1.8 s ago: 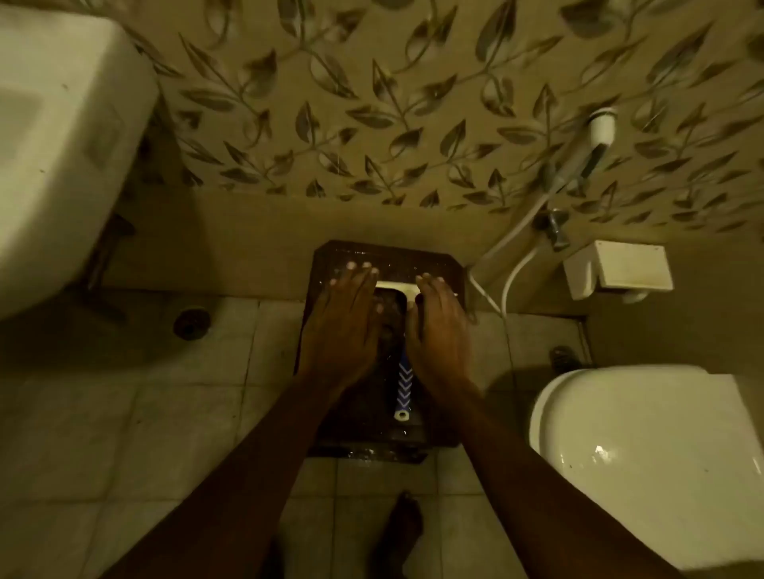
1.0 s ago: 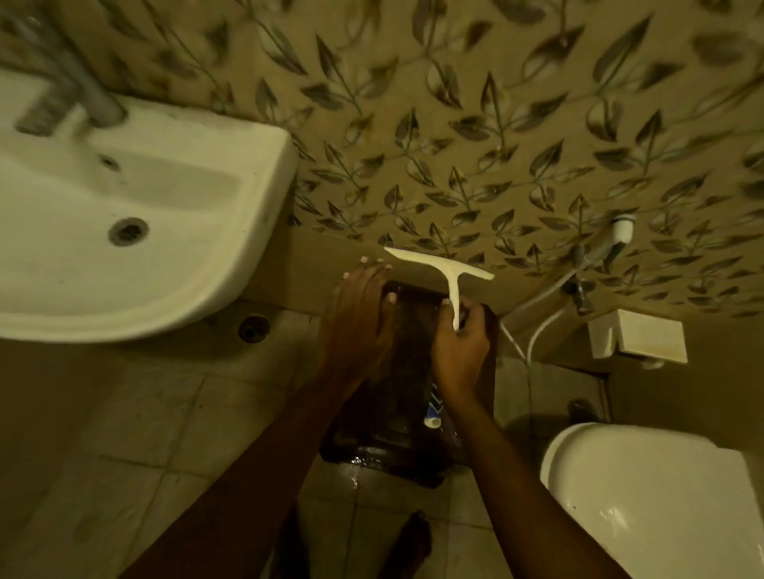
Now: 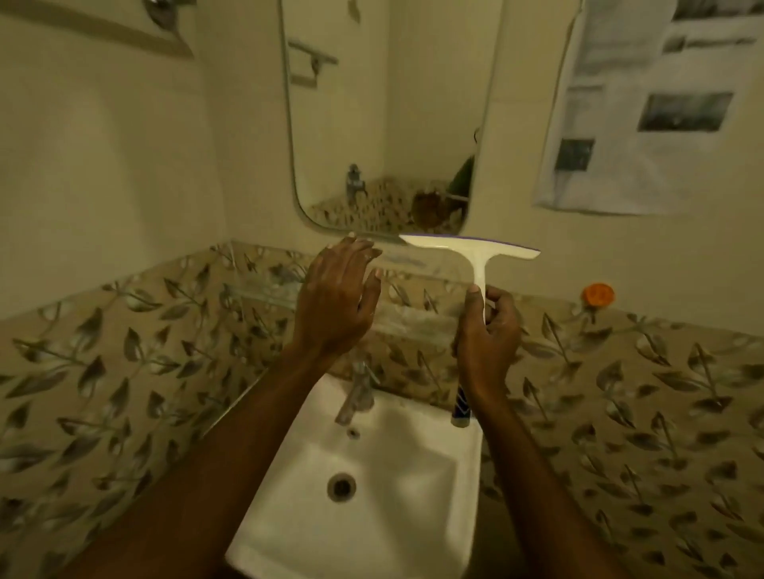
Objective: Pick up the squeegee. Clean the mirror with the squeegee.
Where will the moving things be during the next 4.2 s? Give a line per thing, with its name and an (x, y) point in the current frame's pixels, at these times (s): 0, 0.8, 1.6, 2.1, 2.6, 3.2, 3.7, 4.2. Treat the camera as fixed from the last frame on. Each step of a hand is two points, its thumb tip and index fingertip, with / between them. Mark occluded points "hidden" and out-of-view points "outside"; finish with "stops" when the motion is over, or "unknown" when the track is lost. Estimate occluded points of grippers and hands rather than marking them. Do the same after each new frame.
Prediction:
white squeegee with blue patterned handle: (479, 298) (400, 63) outside outside outside (403, 41) (407, 75) (431, 22)
left hand: (373, 271)/(373, 251) (287, 46)/(283, 35) outside/(289, 28) outside/(286, 25) outside/(287, 31) outside/(290, 38) stops
right hand: (476, 284)/(469, 293) (425, 59)/(426, 63) outside outside outside outside/(424, 43) (436, 33)/(427, 72) outside/(454, 11)

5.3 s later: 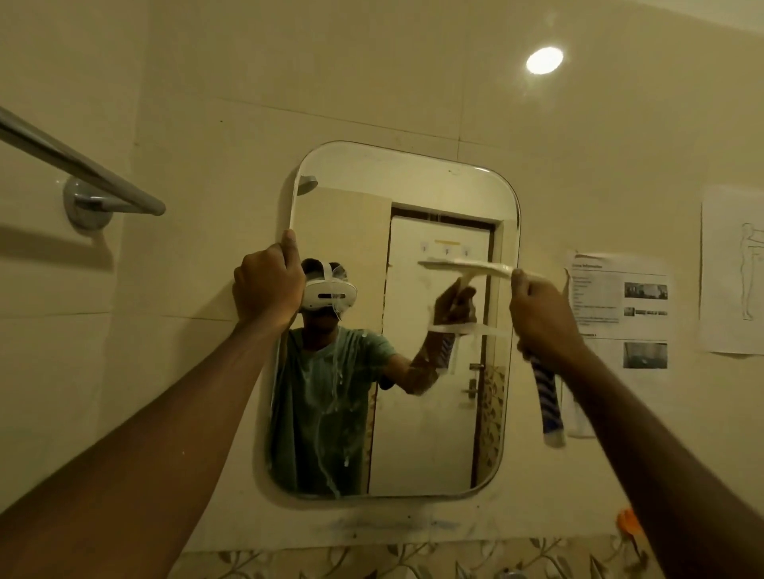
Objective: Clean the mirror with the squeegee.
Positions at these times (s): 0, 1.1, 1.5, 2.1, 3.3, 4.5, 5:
white squeegee with blue patterned handle: (529, 320) (507, 459) (507, 435) (510, 451) (506, 570) (465, 310) (484, 220)
left hand: (288, 230)/(289, 270) (280, 250)/(284, 279) (279, 283)/(282, 308) (280, 286)/(280, 308) (280, 285)/(279, 307) (278, 192)/(288, 223) (283, 193)/(289, 229)
right hand: (515, 269)/(504, 303) (495, 412)/(481, 446) (495, 392)/(482, 427) (495, 403)/(487, 438) (495, 515)/(484, 564) (459, 265)/(446, 308) (475, 177)/(464, 201)

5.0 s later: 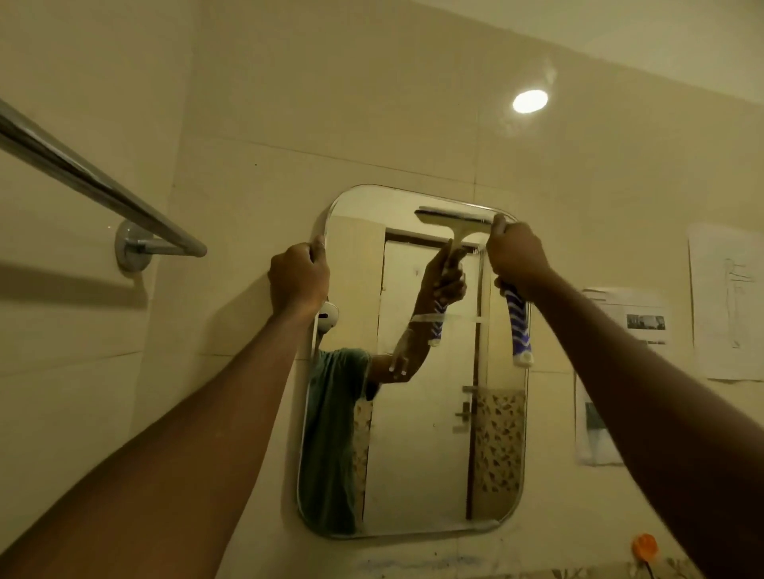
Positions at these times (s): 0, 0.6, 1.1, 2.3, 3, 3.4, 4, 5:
white squeegee with blue patterned handle: (505, 260) (512, 262) (506, 276) (483, 387) (478, 493) (480, 509) outside (454, 269)
left hand: (317, 234)/(319, 266) (318, 234)/(318, 270) (318, 238)/(317, 272) (315, 294)/(312, 320) (310, 340)/(305, 361) (310, 339)/(304, 359) (312, 338)/(302, 359) (301, 243)/(319, 286)
right hand: (497, 221)/(485, 242) (498, 220)/(495, 243) (489, 231)/(485, 258) (472, 337)/(461, 374) (469, 450)/(455, 484) (469, 469)/(460, 507) (466, 572)/outside (450, 218)/(436, 246)

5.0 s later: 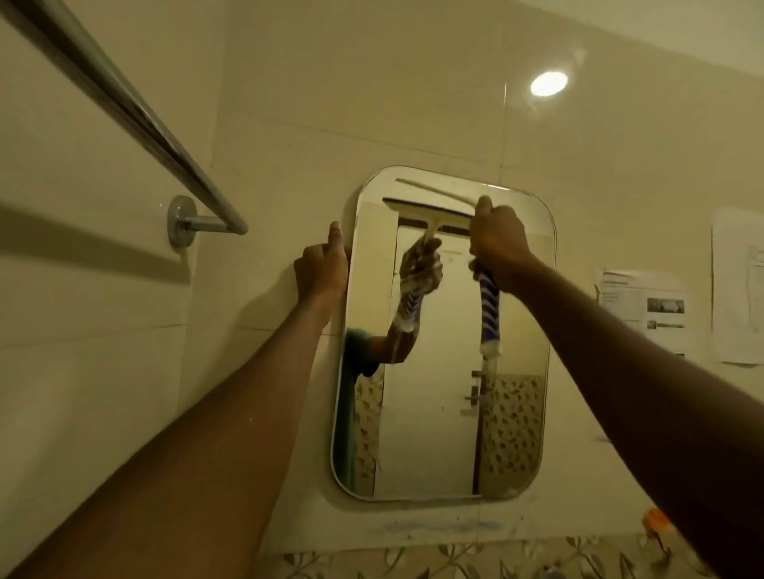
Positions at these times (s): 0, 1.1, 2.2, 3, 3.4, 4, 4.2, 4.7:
white squeegee with blue patterned handle: (485, 248) (443, 322) (450, 263) (443, 317) (470, 266) (446, 324) (478, 276) (441, 343)
left hand: (336, 222)/(351, 265) (316, 217)/(355, 261) (312, 219)/(353, 263) (312, 222)/(352, 264) (318, 221)/(352, 265) (319, 220)/(348, 268) (319, 222)/(349, 265) (327, 227)/(348, 273)
right hand: (482, 198)/(467, 226) (438, 280)/(420, 314) (447, 215)/(434, 245) (441, 271)/(422, 302) (469, 222)/(451, 254) (439, 281)/(425, 311) (472, 229)/(459, 263) (435, 299)/(419, 332)

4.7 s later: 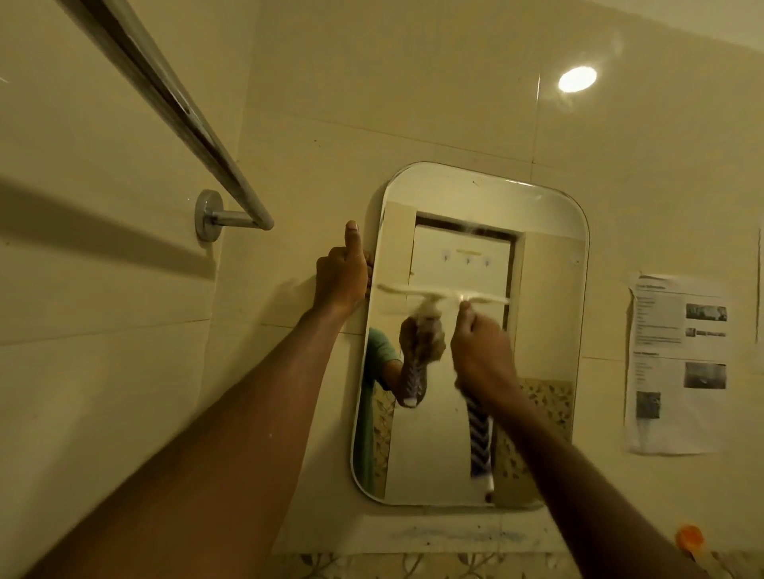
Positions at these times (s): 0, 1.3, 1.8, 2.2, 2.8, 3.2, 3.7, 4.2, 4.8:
white squeegee with blue patterned handle: (469, 346) (467, 347) (444, 443) (435, 463) (436, 513) (449, 458) (433, 454) (462, 463) (497, 292)
left hand: (353, 223)/(372, 272) (366, 227)/(371, 276) (362, 265)/(365, 313) (352, 295)/(359, 341) (348, 314)/(359, 359) (349, 317)/(360, 361) (346, 310)/(358, 356) (358, 289)/(361, 338) (371, 209)/(377, 247)
right hand: (463, 300)/(446, 334) (461, 298)/(445, 333) (439, 396)/(423, 431) (430, 424)/(411, 453) (433, 471)/(415, 509) (449, 414)/(431, 451) (429, 415)/(412, 445) (457, 426)/(442, 466) (496, 244)/(478, 273)

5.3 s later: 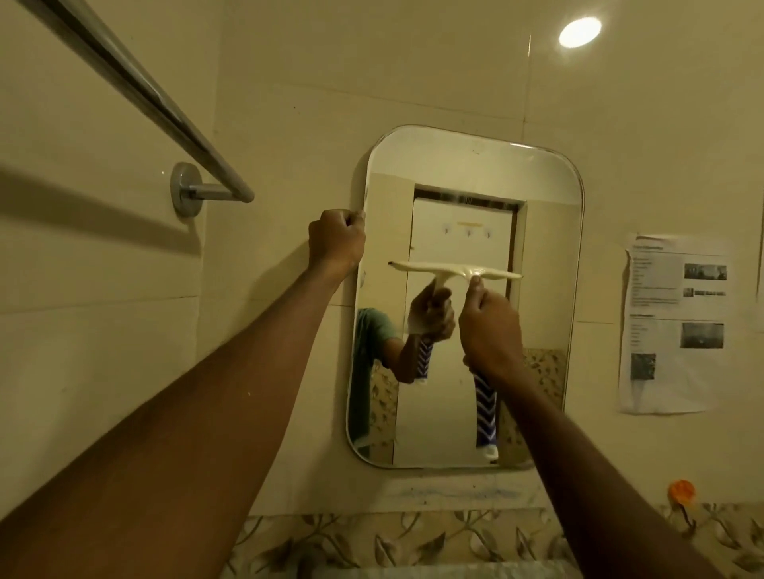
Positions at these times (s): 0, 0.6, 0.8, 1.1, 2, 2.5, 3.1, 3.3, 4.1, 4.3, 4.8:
white squeegee with blue patterned handle: (477, 322) (440, 409) (427, 464) (423, 484) (413, 520) (413, 503) (432, 571) (494, 537) (511, 346) (545, 332) (572, 270)
left hand: (357, 207)/(360, 242) (355, 293)/(356, 313) (353, 298)/(354, 311) (354, 301)/(353, 308) (354, 301)/(355, 310) (354, 300)/(354, 311) (352, 302)/(354, 314) (353, 302)/(354, 311) (357, 300)/(363, 325) (358, 297)/(359, 319) (370, 169)/(372, 202)
right hand: (475, 274)/(458, 309) (439, 367)/(423, 405) (423, 427)/(406, 462) (422, 443)/(405, 483) (413, 479)/(395, 514) (413, 468)/(396, 501) (429, 522)/(415, 568) (485, 497)/(471, 530) (493, 341)/(495, 336) (535, 317)/(537, 322) (564, 259)/(578, 282)

